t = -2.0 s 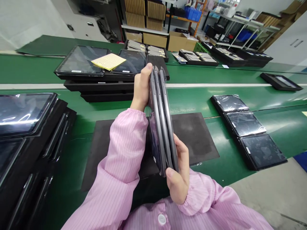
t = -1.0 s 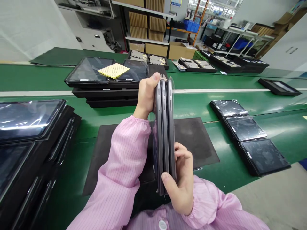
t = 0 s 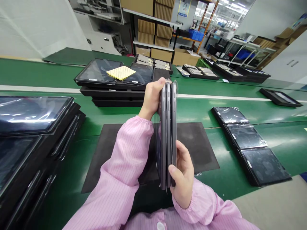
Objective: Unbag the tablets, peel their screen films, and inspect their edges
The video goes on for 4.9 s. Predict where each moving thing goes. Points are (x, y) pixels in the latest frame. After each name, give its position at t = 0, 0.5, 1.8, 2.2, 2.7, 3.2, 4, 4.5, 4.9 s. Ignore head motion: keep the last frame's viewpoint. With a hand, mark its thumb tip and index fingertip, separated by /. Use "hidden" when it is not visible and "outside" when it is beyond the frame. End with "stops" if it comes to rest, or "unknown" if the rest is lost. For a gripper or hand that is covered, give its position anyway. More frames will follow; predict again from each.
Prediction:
stack of gray tablets in clear bags: (167, 134) (169, 138) (165, 130) (164, 128) (177, 144) (180, 148) (183, 154) (179, 157) (176, 161)
left hand: (164, 66)/(167, 90) (170, 65)/(174, 92) (157, 72)/(167, 88) (149, 69)/(162, 86) (184, 82)/(185, 98) (193, 88)/(190, 101) (195, 95)/(197, 104) (181, 97)/(181, 101) (191, 127)/(183, 105)
right hand: (168, 163)/(172, 144) (170, 163)/(174, 151) (173, 151)/(171, 140) (173, 148)/(170, 139) (182, 133)/(186, 124) (178, 139)/(186, 117) (178, 146)/(190, 122) (189, 122)/(184, 100) (184, 124)/(182, 102)

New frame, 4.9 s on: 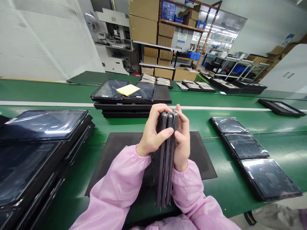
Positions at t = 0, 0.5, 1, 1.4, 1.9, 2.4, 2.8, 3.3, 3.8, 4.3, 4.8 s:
stack of gray tablets in clear bags: (165, 159) (164, 158) (160, 158) (157, 159) (161, 162) (163, 166) (163, 167) (161, 169) stops
left hand: (175, 131)/(171, 115) (166, 135)/(172, 112) (165, 146)/(168, 117) (166, 141)/(164, 118) (167, 149)/(165, 117) (166, 156)/(169, 122) (167, 154)/(171, 124) (165, 141)/(169, 124) (164, 159)/(170, 123) (166, 159)/(171, 126) (163, 154)/(170, 127)
right hand: (172, 130)/(172, 113) (172, 134)/(171, 110) (166, 139)/(167, 113) (162, 142)/(164, 112) (165, 144)/(166, 113) (172, 145)/(169, 117) (171, 138)/(171, 119) (165, 138)/(169, 121) (164, 133)/(170, 119) (165, 139)/(170, 121) (162, 143)/(169, 122)

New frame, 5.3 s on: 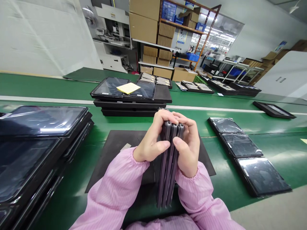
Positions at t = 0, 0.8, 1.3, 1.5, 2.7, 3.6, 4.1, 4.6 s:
stack of gray tablets in clear bags: (168, 165) (167, 163) (169, 162) (168, 159) (171, 143) (166, 142) (131, 148) (145, 151)
left hand: (173, 146)/(176, 126) (172, 139)/(175, 126) (173, 145)/(175, 122) (174, 143)/(174, 119) (158, 115)/(164, 115) (156, 116)/(165, 110) (149, 98)/(158, 101) (129, 168)/(138, 148)
right hand: (171, 136)/(176, 122) (169, 140)/(176, 121) (177, 135)/(177, 118) (175, 132)/(175, 114) (144, 185)/(180, 125) (143, 176)/(179, 133) (156, 145)/(153, 130) (150, 146)/(155, 143)

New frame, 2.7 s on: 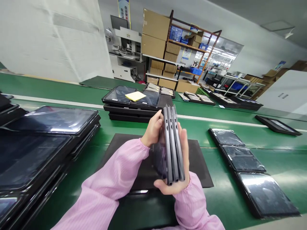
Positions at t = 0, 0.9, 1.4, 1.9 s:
stack of gray tablets in clear bags: (170, 147) (165, 146) (133, 150) (146, 154)
left hand: (160, 121)/(166, 122) (159, 121)/(167, 117) (153, 106)/(161, 109) (130, 168)/(140, 152)
right hand: (143, 184)/(179, 131) (142, 177)/(177, 138) (156, 149)/(155, 135) (151, 150)/(156, 148)

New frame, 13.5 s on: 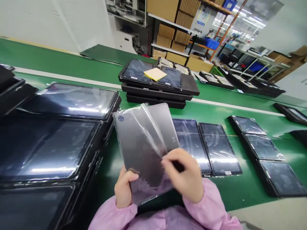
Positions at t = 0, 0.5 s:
gray tablet in clear bag: (146, 150) (153, 149)
right hand: (164, 160)/(161, 167) (183, 148)/(176, 156)

